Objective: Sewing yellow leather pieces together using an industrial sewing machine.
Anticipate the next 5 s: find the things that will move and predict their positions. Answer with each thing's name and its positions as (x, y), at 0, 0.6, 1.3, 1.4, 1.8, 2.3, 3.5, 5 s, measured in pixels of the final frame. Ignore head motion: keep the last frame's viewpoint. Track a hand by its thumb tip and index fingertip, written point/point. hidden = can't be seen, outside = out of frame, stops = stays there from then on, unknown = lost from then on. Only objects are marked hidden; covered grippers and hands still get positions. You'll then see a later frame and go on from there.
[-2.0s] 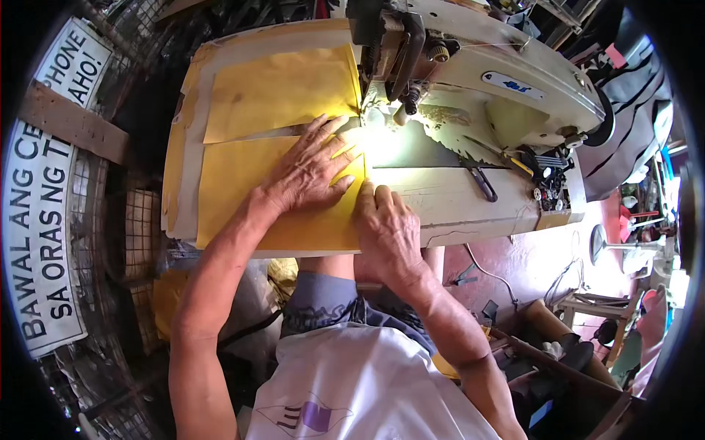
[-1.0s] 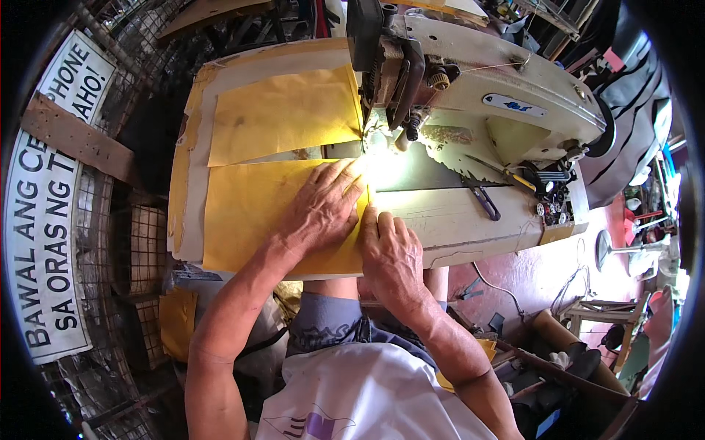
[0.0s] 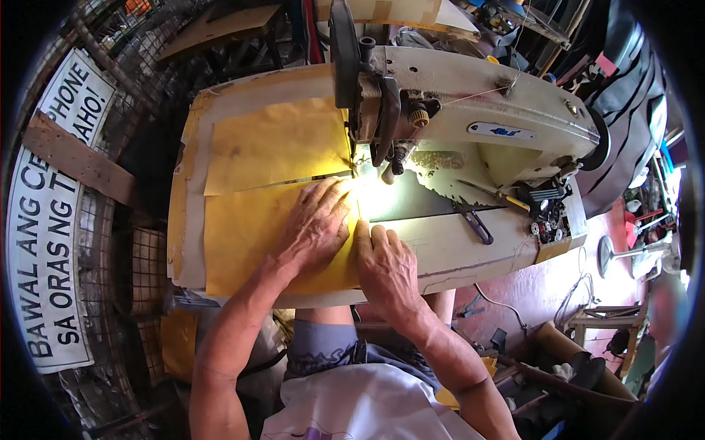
yellow leather piece: (282, 239) (283, 228) (282, 219) (282, 219) (280, 219) (280, 219) (285, 223) (281, 162)
left hand: (346, 219)/(357, 193) (349, 207)/(355, 185) (347, 215)/(354, 192) (349, 215)/(353, 193) (350, 220)/(355, 201) (355, 235)/(361, 223) (350, 249)/(364, 238) (331, 204)/(346, 188)
right hand: (367, 255)/(365, 222) (364, 246)/(364, 219) (366, 238)/(377, 215) (369, 244)/(382, 227) (369, 257)/(374, 247) (359, 262)/(365, 253) (389, 284)/(373, 260) (355, 243)/(360, 206)

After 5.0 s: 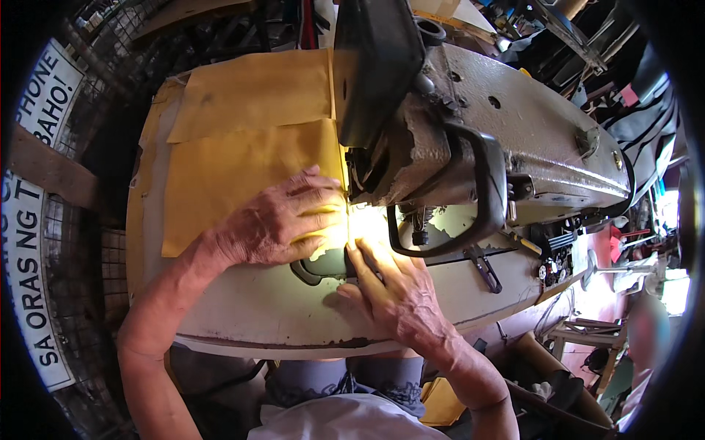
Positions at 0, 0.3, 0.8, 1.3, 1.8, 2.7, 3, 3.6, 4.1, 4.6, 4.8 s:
yellow leather piece: (256, 92) (256, 92) (236, 75) (236, 75) (200, 53) (228, 337) (282, 394) (335, 357) (358, 334) stops
yellow leather piece: (253, 185) (252, 163) stops
black thread snips: (485, 271) (485, 271) (418, 172) (345, 89) (481, 268) (487, 268) stops
left hand: (316, 240)/(337, 221) (313, 208)/(337, 191) (324, 89)/(328, 69) (328, 93)/(329, 69) (224, 48)/(236, 35) (249, 351)/(248, 327) (261, 382)/(282, 372) (278, 280)/(262, 245) (290, 256)/(279, 221) stops
right hand: (344, 291)/(354, 248) (361, 284)/(375, 242) (474, 224)/(470, 215) (359, 98)/(351, 88) (473, 270)/(482, 246) (328, 353)/(319, 325) (377, 391)/(376, 387) (385, 307)/(395, 283) (397, 292)/(405, 280) (395, 290)/(408, 283) (395, 291)/(409, 285)

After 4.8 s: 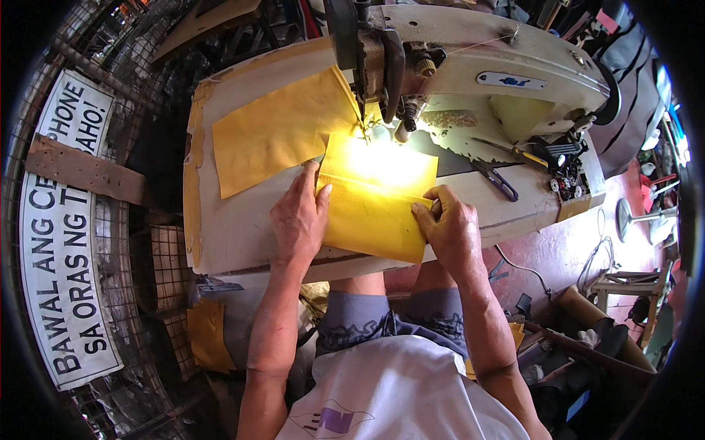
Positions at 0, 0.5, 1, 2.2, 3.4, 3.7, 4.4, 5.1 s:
yellow leather piece: (374, 200) (358, 229) (366, 233) (335, 228) (332, 227) (333, 228) (336, 225) (331, 213)
left hand: (326, 188)/(313, 160) (301, 259)/(282, 218) (327, 262)/(316, 220) (278, 196)/(274, 175) (403, 288)/(412, 262) (370, 303)/(375, 277) (314, 268)/(317, 243) (299, 220)/(291, 200)
right hand: (418, 208)/(430, 202) (379, 280)/(377, 257) (399, 273)/(402, 259) (414, 207)/(421, 186) (421, 237)/(411, 209) (427, 270)/(413, 225) (402, 264)/(400, 239) (377, 213)/(373, 195)

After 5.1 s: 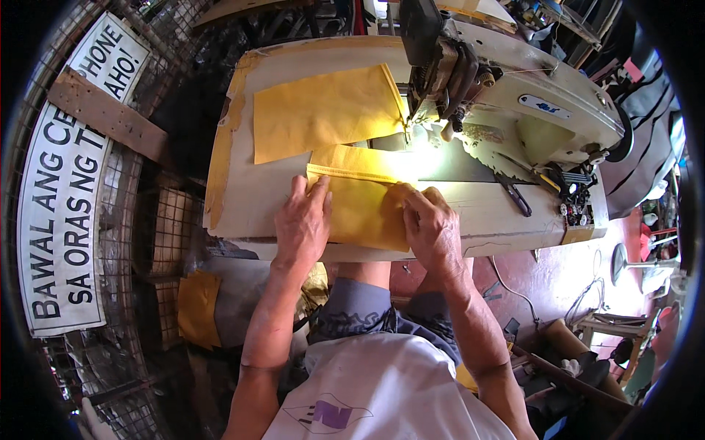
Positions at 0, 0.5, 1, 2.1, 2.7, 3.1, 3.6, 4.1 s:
yellow leather piece: (361, 198) (389, 196) (390, 196) (376, 194) (366, 202) (363, 204) (359, 205) (367, 204)
left hand: (328, 200)/(324, 178) (349, 203)/(352, 181) (342, 201)/(349, 180) (343, 161)/(355, 149) (321, 187)/(325, 174) (330, 189)/(334, 166) (391, 224)/(377, 171) (386, 225)/(371, 169)
right hand: (405, 205)/(405, 187) (435, 202)/(435, 196) (434, 211)/(436, 198) (409, 212)/(415, 209) (413, 220)/(407, 202) (414, 222)/(407, 201) (424, 213)/(424, 187) (430, 235)/(434, 210)

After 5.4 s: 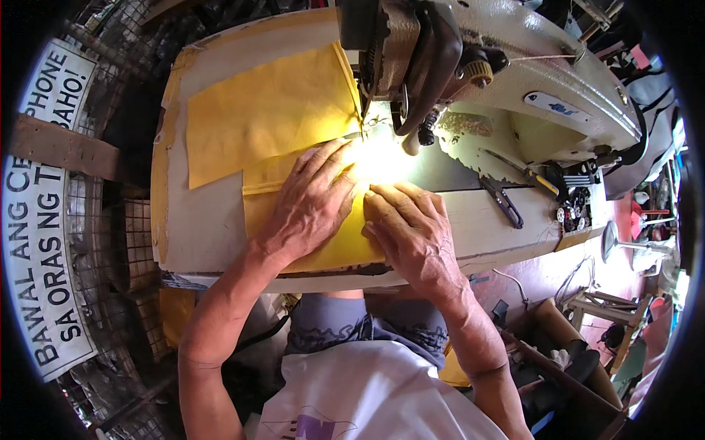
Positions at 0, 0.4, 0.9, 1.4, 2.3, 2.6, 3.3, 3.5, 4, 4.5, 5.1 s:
yellow leather piece: (315, 209) (313, 207) (315, 202) (312, 200) (313, 187) (313, 188) (309, 182) (308, 172) (308, 163) (307, 167) (303, 129)
left hand: (352, 187)/(360, 162) (350, 185)/(357, 158) (354, 185)/(358, 157) (355, 186)/(361, 156) (356, 194)/(360, 167) (356, 195)/(362, 163) (364, 206)/(358, 158) (362, 194)/(356, 147) (362, 185)/(359, 137) (358, 198)/(358, 163) (352, 161)/(352, 128)
right hand: (375, 228)/(375, 197) (375, 227)/(375, 196) (375, 229)/(376, 195) (376, 230)/(376, 196) (383, 210)/(383, 179) (393, 198)/(382, 168) (393, 191)/(384, 165) (389, 184)/(383, 155) (389, 211)/(381, 180) (382, 238)/(377, 209) (375, 208)/(377, 179)

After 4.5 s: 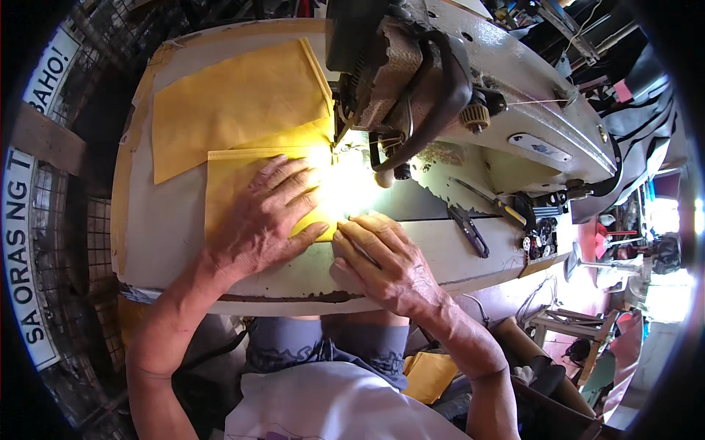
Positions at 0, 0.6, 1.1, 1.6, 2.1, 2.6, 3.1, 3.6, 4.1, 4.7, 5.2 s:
yellow leather piece: (273, 189) (271, 146) (272, 118) (271, 119) (262, 120) (267, 115) stops
yellow leather piece: (242, 103) (242, 103) (242, 103) (242, 103) (242, 103) (231, 67) (231, 61) (231, 63) (174, 47) (170, 256) (218, 275)
black thread snips: (470, 231) (470, 231) (470, 231) (470, 231) (470, 231) (417, 139) (359, 63) (350, 61) (466, 226) (474, 260) (474, 260)
left hand: (323, 223)/(325, 186) (319, 183)/(322, 148) (320, 153)/(328, 123) (326, 146)/(332, 122) (328, 151)/(338, 130) (326, 66)/(326, 52) (329, 68)/(327, 54) (325, 68)/(325, 54) (161, 90)/(171, 79) (215, 312)/(224, 296) (296, 331)/(273, 288)
right hand: (345, 264)/(342, 235) (339, 233)/(343, 203) (518, 223)/(543, 206) (520, 225)/(543, 210) (516, 229)/(534, 214) (457, 192)/(451, 170) (375, 75)/(369, 62) (373, 83)/(369, 69) (466, 239)/(472, 214) (271, 326)/(246, 306) (341, 257)/(347, 244)

